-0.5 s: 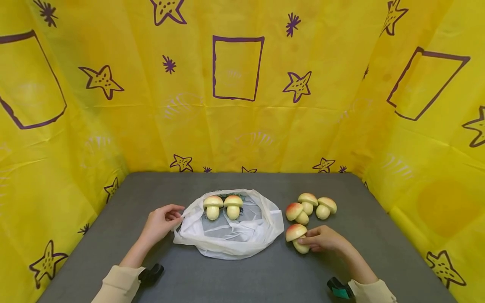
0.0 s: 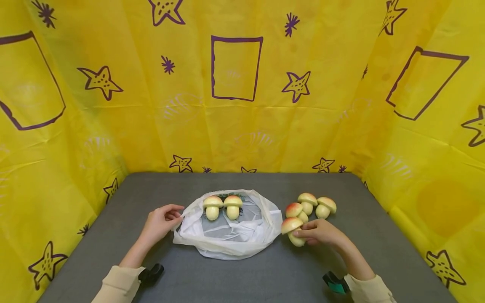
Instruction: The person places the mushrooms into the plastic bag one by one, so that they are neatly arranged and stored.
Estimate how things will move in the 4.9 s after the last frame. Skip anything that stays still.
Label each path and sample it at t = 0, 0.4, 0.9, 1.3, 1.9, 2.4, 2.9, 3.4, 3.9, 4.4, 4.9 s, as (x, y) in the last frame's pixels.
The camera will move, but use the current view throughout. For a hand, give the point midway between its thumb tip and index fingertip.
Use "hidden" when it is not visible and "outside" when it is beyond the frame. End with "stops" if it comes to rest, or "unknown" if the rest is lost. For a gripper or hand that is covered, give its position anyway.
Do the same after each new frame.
cream toy mushroom with reddish cap: (293, 231) (288, 223) (282, 210) (277, 206) (272, 199) (266, 196) (262, 195) (256, 195) (252, 196) (250, 198) (252, 202)
right hand: (298, 238) (294, 230) (284, 218) (277, 211) (273, 201) (269, 198) (264, 198) (258, 198) (253, 199) (250, 202) (252, 207)

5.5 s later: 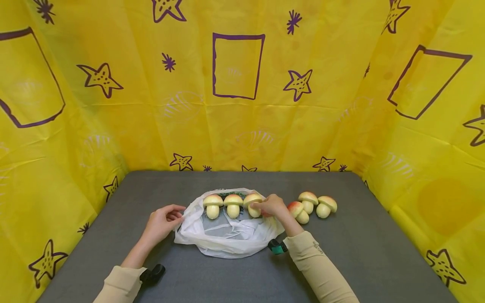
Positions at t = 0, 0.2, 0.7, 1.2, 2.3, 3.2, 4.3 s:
right hand: (254, 210) (253, 211) (254, 212) (256, 213) (276, 200) (309, 198) (331, 210)

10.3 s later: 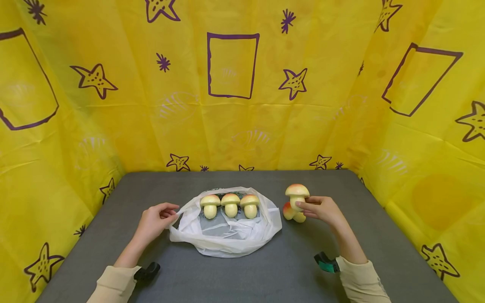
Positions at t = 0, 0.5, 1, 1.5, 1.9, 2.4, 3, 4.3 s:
cream toy mushroom with reddish cap: (297, 197) (281, 198) (267, 200) (253, 205) (244, 207) (233, 210) (221, 216) (211, 226)
right hand: (299, 203) (282, 204) (269, 207) (255, 211) (243, 214) (232, 217) (220, 226) (209, 237)

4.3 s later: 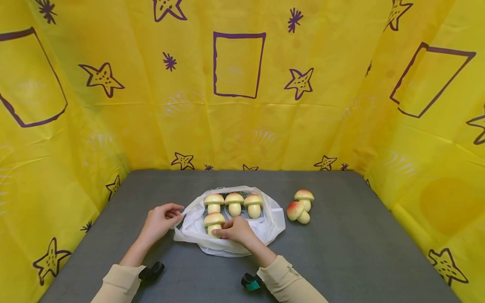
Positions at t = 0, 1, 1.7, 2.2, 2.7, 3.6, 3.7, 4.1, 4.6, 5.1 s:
right hand: (212, 236) (221, 231) (256, 214) (290, 204) (300, 211) (296, 217) stops

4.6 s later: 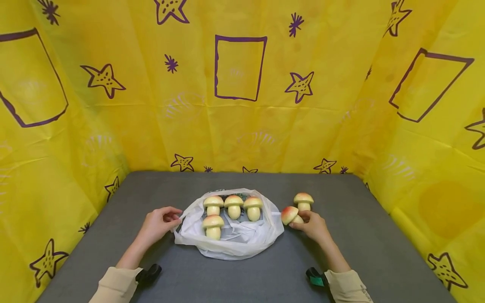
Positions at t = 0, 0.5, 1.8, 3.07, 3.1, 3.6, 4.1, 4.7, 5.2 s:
cream toy mushroom with reddish cap: (293, 217) (292, 217) (269, 211) (249, 213) (249, 213) (240, 217) (237, 219) (233, 228) (232, 230)
right hand: (292, 221) (292, 222) (269, 216) (248, 219) (248, 219) (240, 224) (235, 226) (231, 234) (231, 238)

